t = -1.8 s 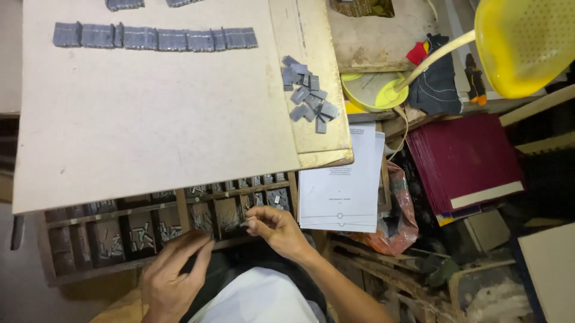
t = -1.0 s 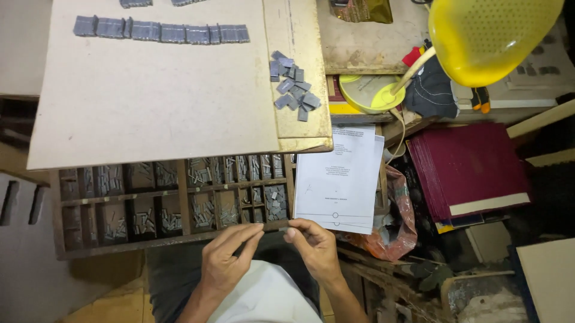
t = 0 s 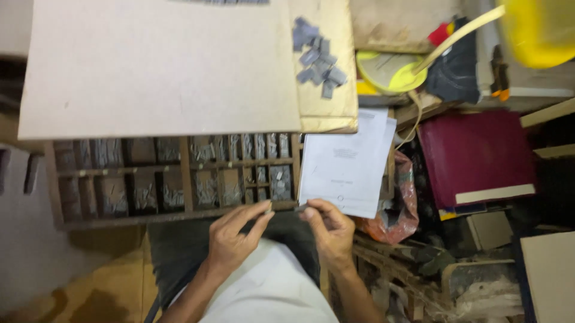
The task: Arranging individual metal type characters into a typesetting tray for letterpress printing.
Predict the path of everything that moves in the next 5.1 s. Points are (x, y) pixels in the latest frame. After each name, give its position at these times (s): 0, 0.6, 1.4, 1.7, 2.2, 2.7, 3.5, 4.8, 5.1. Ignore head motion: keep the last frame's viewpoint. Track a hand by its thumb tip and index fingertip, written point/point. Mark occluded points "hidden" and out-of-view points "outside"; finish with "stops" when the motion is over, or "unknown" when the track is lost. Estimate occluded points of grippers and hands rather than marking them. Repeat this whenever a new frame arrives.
small metal type piece: (300, 209) (284, 211) (278, 212) hidden hidden hidden hidden hidden hidden
left hand: (271, 214)/(269, 204) (269, 217)/(268, 202) (268, 219)/(267, 203) (265, 220)/(270, 212) (273, 220)/(274, 212) (274, 220)/(275, 211) (264, 210)/(262, 193) (278, 220)/(276, 209) (273, 221)/(274, 214)
right hand: (309, 211)/(308, 202) (289, 212)/(289, 210) (285, 216)/(276, 213) (290, 213)/(281, 208) (388, 181)/(396, 174) (391, 166)/(380, 183) (386, 172)/(379, 183) (389, 176)/(378, 188) (374, 168)/(379, 161)

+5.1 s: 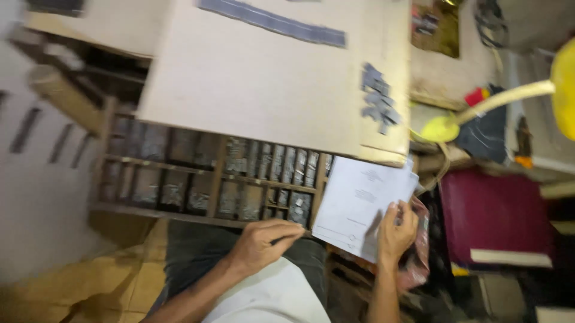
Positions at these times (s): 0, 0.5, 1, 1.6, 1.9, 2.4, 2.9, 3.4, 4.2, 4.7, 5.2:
row of metal type: (299, 234) (219, 231) (176, 225) (179, 226) (188, 230) (163, 222) (152, 215) (129, 211) (135, 218) (156, 231) (177, 229)
small metal type piece: hidden hidden (225, 154) (229, 208) (223, 212) hidden hidden hidden hidden hidden hidden
small metal type piece: hidden hidden hidden hidden hidden hidden hidden hidden (214, 172) (221, 206) (187, 225)
left hand: (299, 237)/(302, 230) (219, 239)/(221, 222) (176, 227)/(178, 214) (182, 227)/(180, 210) (191, 235)/(186, 217) (166, 226)/(162, 212) (154, 221)/(149, 208) (131, 216)/(129, 202) (138, 224)/(137, 215) (160, 233)/(153, 217) (185, 231)/(166, 220)
right hand: (395, 207)/(401, 201) (252, 125)/(262, 131) (226, 148)/(224, 152) (236, 204)/(233, 195) (231, 212)/(227, 207) (178, 165)/(181, 161) (196, 155)/(197, 139) (157, 151)/(164, 146) (217, 175)/(215, 164) (229, 206)/(226, 197) (192, 230)/(187, 225)

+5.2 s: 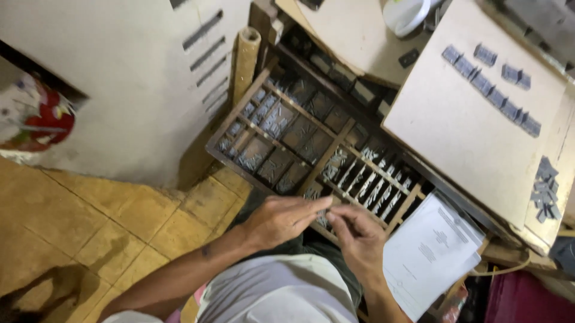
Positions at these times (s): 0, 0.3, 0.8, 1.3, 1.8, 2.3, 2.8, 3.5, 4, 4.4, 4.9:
row of metal type: (322, 211) (309, 215) (296, 203) (314, 216) (328, 217) (331, 213) (328, 215) (328, 215) (329, 212) (344, 220) (336, 229)
small metal type piece: hidden hidden hidden hidden hidden hidden hidden hidden (375, 211) (358, 226) hidden
left hand: (317, 214)/(328, 201) (308, 218)/(316, 201) (295, 205)/(299, 200) (312, 221)/(316, 215) (327, 222)/(331, 213) (326, 215)/(336, 209) (323, 216)/(334, 212) (324, 217)/(334, 210) (324, 216)/(335, 208) (339, 224)/(350, 216) (339, 228)/(352, 213)
right hand: (332, 217)/(328, 211) (317, 218)/(314, 212) (352, 205)/(350, 204) (378, 199)/(380, 189) (383, 202)/(377, 208) (380, 194)/(382, 192) (383, 188)/(384, 185) (379, 193)/(383, 188) (382, 207)/(380, 204) (367, 232)/(366, 227) (340, 231)/(332, 227)

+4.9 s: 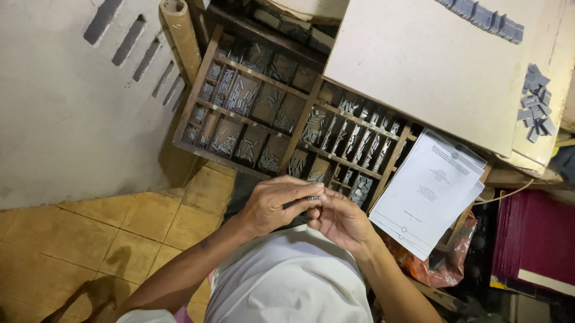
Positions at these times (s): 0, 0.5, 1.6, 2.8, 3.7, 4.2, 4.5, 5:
row of metal type: (314, 197) (312, 196) (235, 152) (320, 187) (338, 191) (296, 180) (232, 196) (212, 199)
left hand: (314, 197)/(322, 180) (312, 198)/(322, 177) (234, 157)/(237, 149) (322, 188)/(329, 171) (339, 194)/(347, 176) (294, 182)/(300, 175) (232, 199)/(235, 188) (212, 201)/(212, 190)
right hand: (322, 197)/(313, 195) (324, 195)/(312, 182) (235, 58)/(236, 53) (344, 185)/(341, 176) (356, 193)/(341, 189) (312, 183)/(298, 179) (232, 155)/(232, 154) (202, 146)/(205, 143)

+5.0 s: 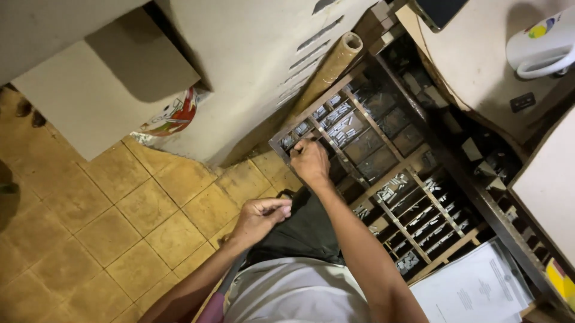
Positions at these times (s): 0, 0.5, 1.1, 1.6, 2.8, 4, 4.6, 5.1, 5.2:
row of metal type: (287, 207) (322, 208) (430, 271) (417, 263) (417, 268) (413, 260) (398, 263) stops
small metal type piece: hidden (362, 202) (423, 265) hidden hidden hidden hidden hidden hidden
left hand: (288, 209)/(291, 199) (319, 210)/(329, 202) (427, 271)/(451, 264) (415, 265)/(435, 255) (419, 272)/(440, 258) (409, 264)/(418, 253) (391, 264)/(395, 254) (387, 263)/(388, 256) (386, 264)/(387, 255)
right hand: (292, 153)/(293, 151) (369, 202)/(372, 193) (430, 271)/(426, 265) (432, 270)/(421, 260) (428, 281)/(421, 266) (425, 286)/(415, 262) (407, 281)/(399, 260) (412, 286)/(403, 263) (414, 286)/(404, 265)

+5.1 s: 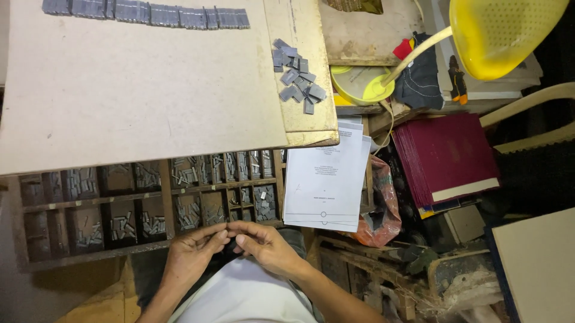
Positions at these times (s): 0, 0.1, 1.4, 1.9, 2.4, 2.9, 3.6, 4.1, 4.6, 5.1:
left hand: (224, 235)/(226, 225) (224, 235)/(226, 225) (235, 242)/(235, 220) (238, 243)/(236, 223) (238, 244)/(236, 223) (236, 242)/(237, 222) (232, 240)/(233, 222) (223, 241)/(224, 218) stops
right hand: (237, 239)/(226, 225) (236, 239)/(227, 225) (240, 237)/(239, 218) (241, 236)/(241, 221) (242, 236)/(241, 221) (242, 236)/(243, 222) (239, 240)/(245, 217) (242, 238)/(249, 213) stops

